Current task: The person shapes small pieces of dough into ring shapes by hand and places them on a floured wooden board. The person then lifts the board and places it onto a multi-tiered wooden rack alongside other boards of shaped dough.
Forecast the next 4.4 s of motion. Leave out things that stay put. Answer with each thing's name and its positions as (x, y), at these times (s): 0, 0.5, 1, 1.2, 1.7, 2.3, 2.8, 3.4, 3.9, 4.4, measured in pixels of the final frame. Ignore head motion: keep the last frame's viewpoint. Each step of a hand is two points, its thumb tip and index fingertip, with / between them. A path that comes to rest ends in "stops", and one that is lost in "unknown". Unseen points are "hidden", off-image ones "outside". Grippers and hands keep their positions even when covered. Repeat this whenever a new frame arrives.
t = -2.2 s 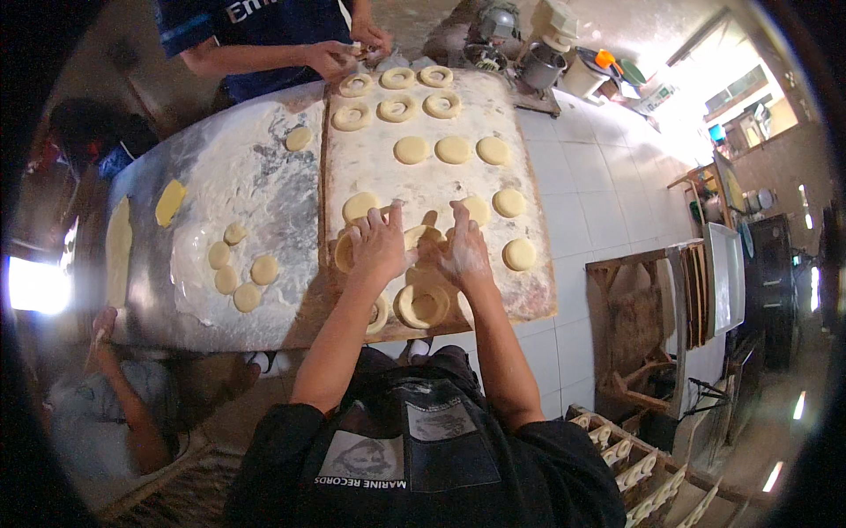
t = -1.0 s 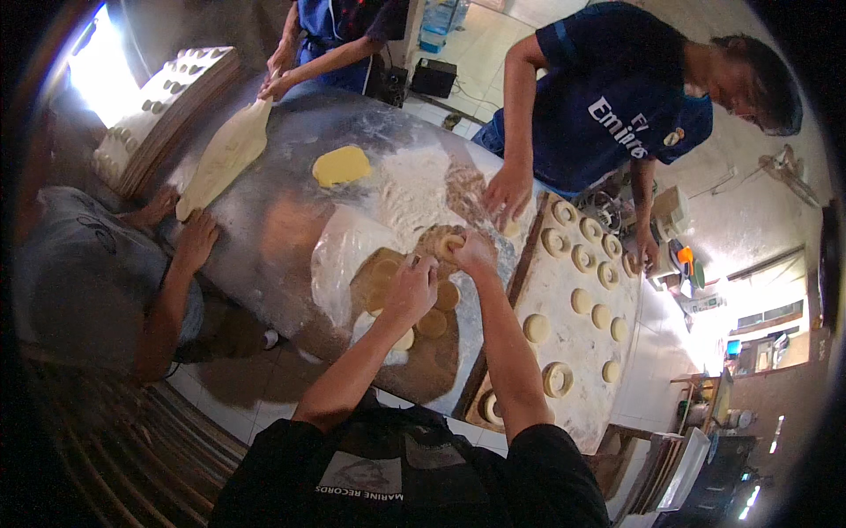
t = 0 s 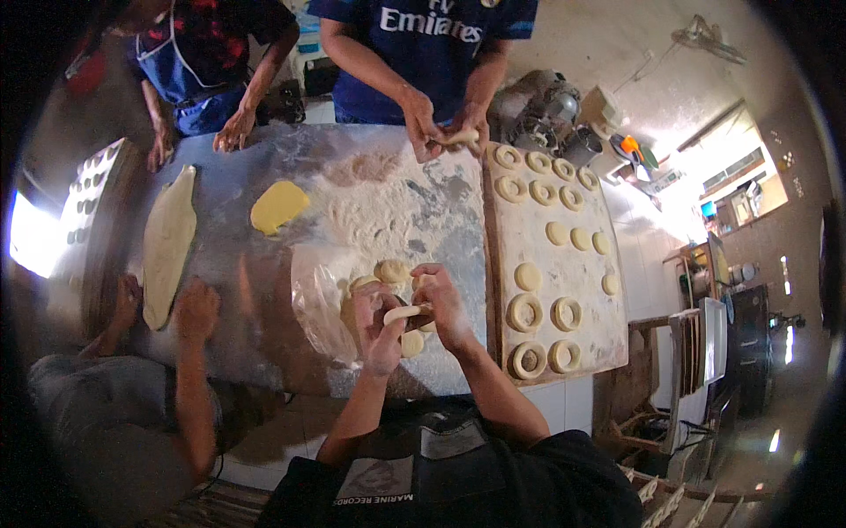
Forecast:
dough ring: (404, 313) (452, 301) (567, 319) (596, 326) (621, 346) (590, 350) stops
dough ring: (429, 315) (429, 315) (429, 315) (429, 315) (429, 315) (429, 315) (429, 315) (424, 317) (413, 304) (459, 317)
left hand: (395, 310)/(381, 287) (450, 291)/(451, 286) (549, 297)/(547, 294) (592, 307)/(585, 299) (624, 326)/(611, 320) (584, 343)/(586, 309) (511, 342)/(508, 314) (420, 328)/(407, 315) (398, 301)/(393, 279) (434, 302)/(430, 291)
right hand: (416, 287)/(411, 272) (467, 290)/(462, 256) (604, 312)/(575, 283) (626, 318)/(602, 293) (636, 324)/(624, 308) (592, 346)/(610, 322) (535, 325)/(532, 315) (426, 326)/(430, 296) (417, 312)/(412, 270) (458, 284)/(442, 268)

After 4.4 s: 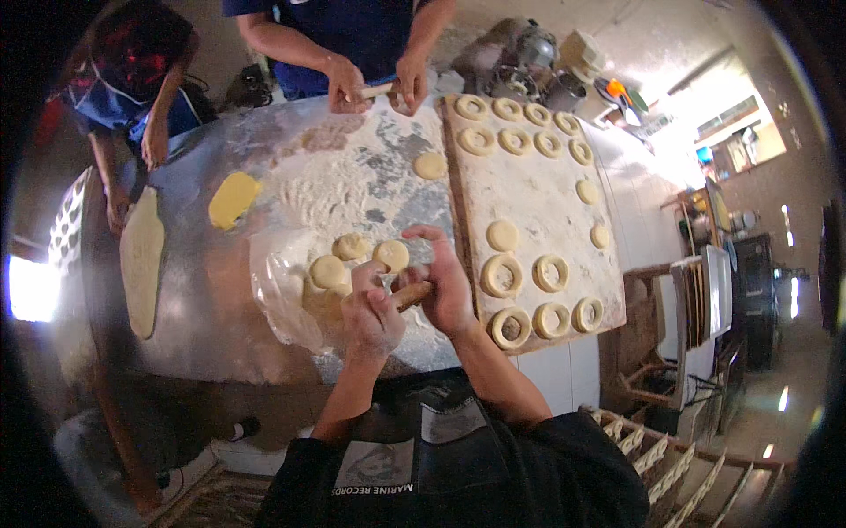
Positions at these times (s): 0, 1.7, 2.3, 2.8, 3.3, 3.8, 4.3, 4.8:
dough ring: (411, 294) (609, 304) stops
dough ring: (599, 235) (599, 235) (596, 233) (428, 233) (329, 215) (331, 245) (357, 255) (520, 280)
left hand: (381, 281)/(382, 267) (602, 290)/(597, 259) (569, 220)/(559, 202) (415, 297)/(404, 283) (333, 274)/(323, 264) (332, 255)/(323, 231) (334, 265)/(332, 241) (471, 251)/(473, 242)
right hand: (407, 258)/(393, 240) (623, 297)/(633, 286) (598, 243)/(599, 243) (427, 233)/(420, 206) (338, 219)/(340, 199) (335, 235)/(330, 200) (367, 258)/(366, 229) (543, 251)/(515, 228)

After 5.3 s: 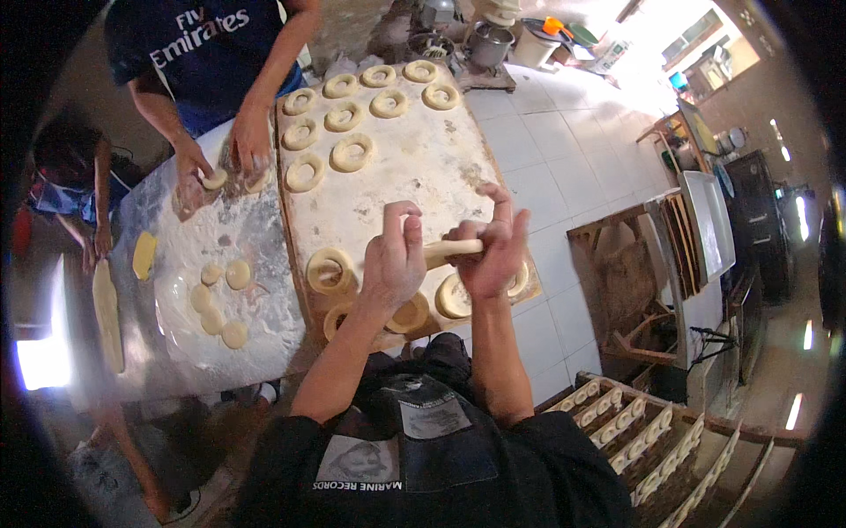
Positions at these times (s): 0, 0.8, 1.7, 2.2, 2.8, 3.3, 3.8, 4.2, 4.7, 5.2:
dough ring: (238, 275) (238, 275) (229, 280) (202, 285) (254, 285) (411, 239) (507, 223) (492, 229) (492, 219) (496, 226)
left hand: (418, 218)/(412, 212) (436, 231)/(416, 191) (228, 295)/(226, 288) (201, 292)/(181, 277) (225, 269)/(235, 262) (384, 212)/(392, 214) (496, 189)/(491, 192) (499, 180)/(475, 170) (485, 220)/(470, 181) (240, 326)/(230, 323)
right hand: (501, 211)/(471, 189) (452, 232)/(475, 189) (231, 288)/(231, 267) (199, 293)/(198, 263) (224, 272)/(219, 243) (436, 205)/(415, 181) (543, 195)/(526, 172) (516, 188)/(535, 177) (498, 222)/(529, 188) (261, 314)/(261, 300)

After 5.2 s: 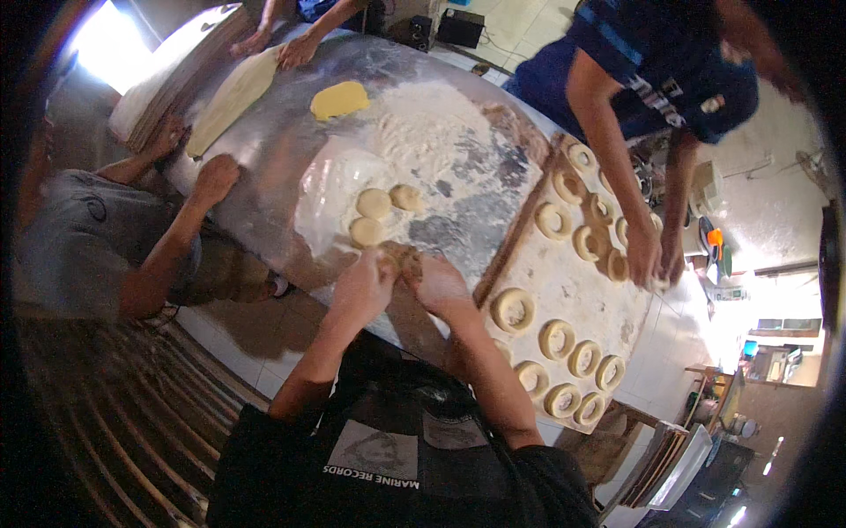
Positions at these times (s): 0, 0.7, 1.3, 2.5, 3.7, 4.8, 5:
dough ring: (397, 261) (381, 250) (443, 275) (613, 301) (573, 287) stops
dough ring: (366, 231) (366, 231) (366, 231) (366, 231) (412, 250) (363, 239) (384, 250)
left hand: (391, 268)/(380, 253) (380, 264)/(376, 247) (429, 247)/(435, 240) (609, 283)/(605, 276) (412, 261)/(398, 231) (358, 225)/(358, 206) (373, 229)/(383, 216)
right hand: (412, 274)/(420, 261) (395, 248)/(416, 229) (490, 260)/(476, 243) (634, 297)/(623, 271) (426, 251)/(436, 238) (403, 222)/(402, 204) (427, 230)/(432, 213)

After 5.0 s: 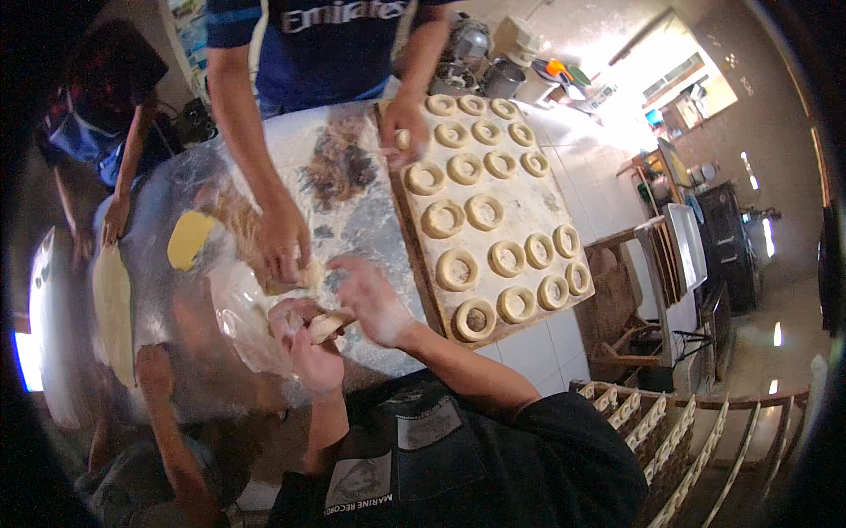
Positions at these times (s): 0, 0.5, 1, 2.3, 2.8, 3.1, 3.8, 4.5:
floured wooden board: (485, 211) (485, 211) (485, 211) (485, 211) (485, 211) (485, 211) (483, 206) (519, 173)
dough ring: (506, 257) (506, 257) (506, 257) (506, 257) (506, 257) (506, 257) (504, 254) (566, 203)
dough ring: (553, 292) (553, 292) (553, 292) (553, 292) (553, 292) (553, 292) (553, 288) (609, 216)
dough ring: (578, 277) (578, 277) (578, 277) (578, 277) (578, 277) (578, 277) (580, 274) (615, 194)
dough ring: (566, 240) (566, 240) (566, 240) (566, 240) (566, 240) (566, 240) (567, 235) (593, 162)
dough ring: (539, 251) (539, 251) (539, 251) (539, 251) (539, 251) (539, 251) (537, 245) (582, 182)
dough ring: (484, 211) (484, 211) (484, 211) (484, 211) (484, 211) (484, 211) (480, 207) (523, 165)
dough ring: (330, 325) (461, 255) (567, 210) (541, 203) (541, 200) (541, 200) (541, 193) (557, 126)
left hand: (310, 320)/(305, 303) (450, 241)/(452, 235) (562, 190)/(557, 184) (543, 212)/(521, 176) (420, 330)/(399, 333) (432, 317)/(411, 328) (410, 312)/(397, 301) (563, 328)/(550, 273)
right hand: (347, 284)/(336, 265) (477, 236)/(463, 221) (584, 187)/(565, 180) (555, 204)/(567, 180) (585, 262)/(576, 272) (586, 261)/(578, 271) (592, 235)/(564, 246) (631, 150)/(599, 159)

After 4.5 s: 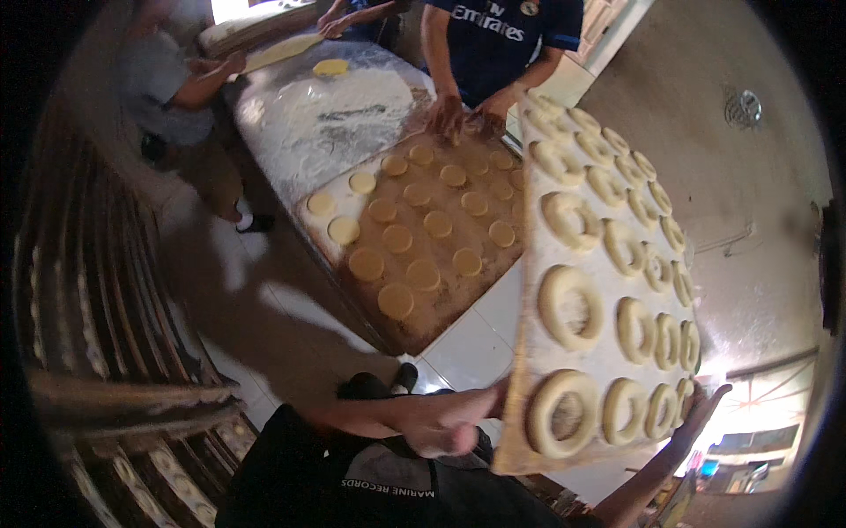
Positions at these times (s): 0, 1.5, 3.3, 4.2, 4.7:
floured wooden board: (608, 277) outside (250, 500) (256, 500) (240, 510)
dough ring: (634, 330) outside (263, 508) (266, 488) (236, 518)
dough ring: (661, 411) (495, 511) (258, 478) (259, 472) (234, 483)
dough ring: (683, 401) (505, 488) (231, 460) (235, 455) (213, 464)
dough ring: (689, 346) (454, 481) (214, 465) (216, 464) (204, 497)
dough ring: (666, 341) (445, 518) (238, 486) (238, 472) (216, 504)
dough ring: (624, 249) outside (249, 518) (243, 499) outside
dough ring: (682, 282) (373, 471) (196, 468) (189, 454) (187, 498)
left hand: (449, 439)/(531, 367) outside outside (340, 516)/(336, 515) outside
right hand: (726, 384)/(684, 373) (485, 395)/(456, 402) (202, 394)/(218, 412) (216, 407)/(221, 405) (185, 414)/(191, 424)

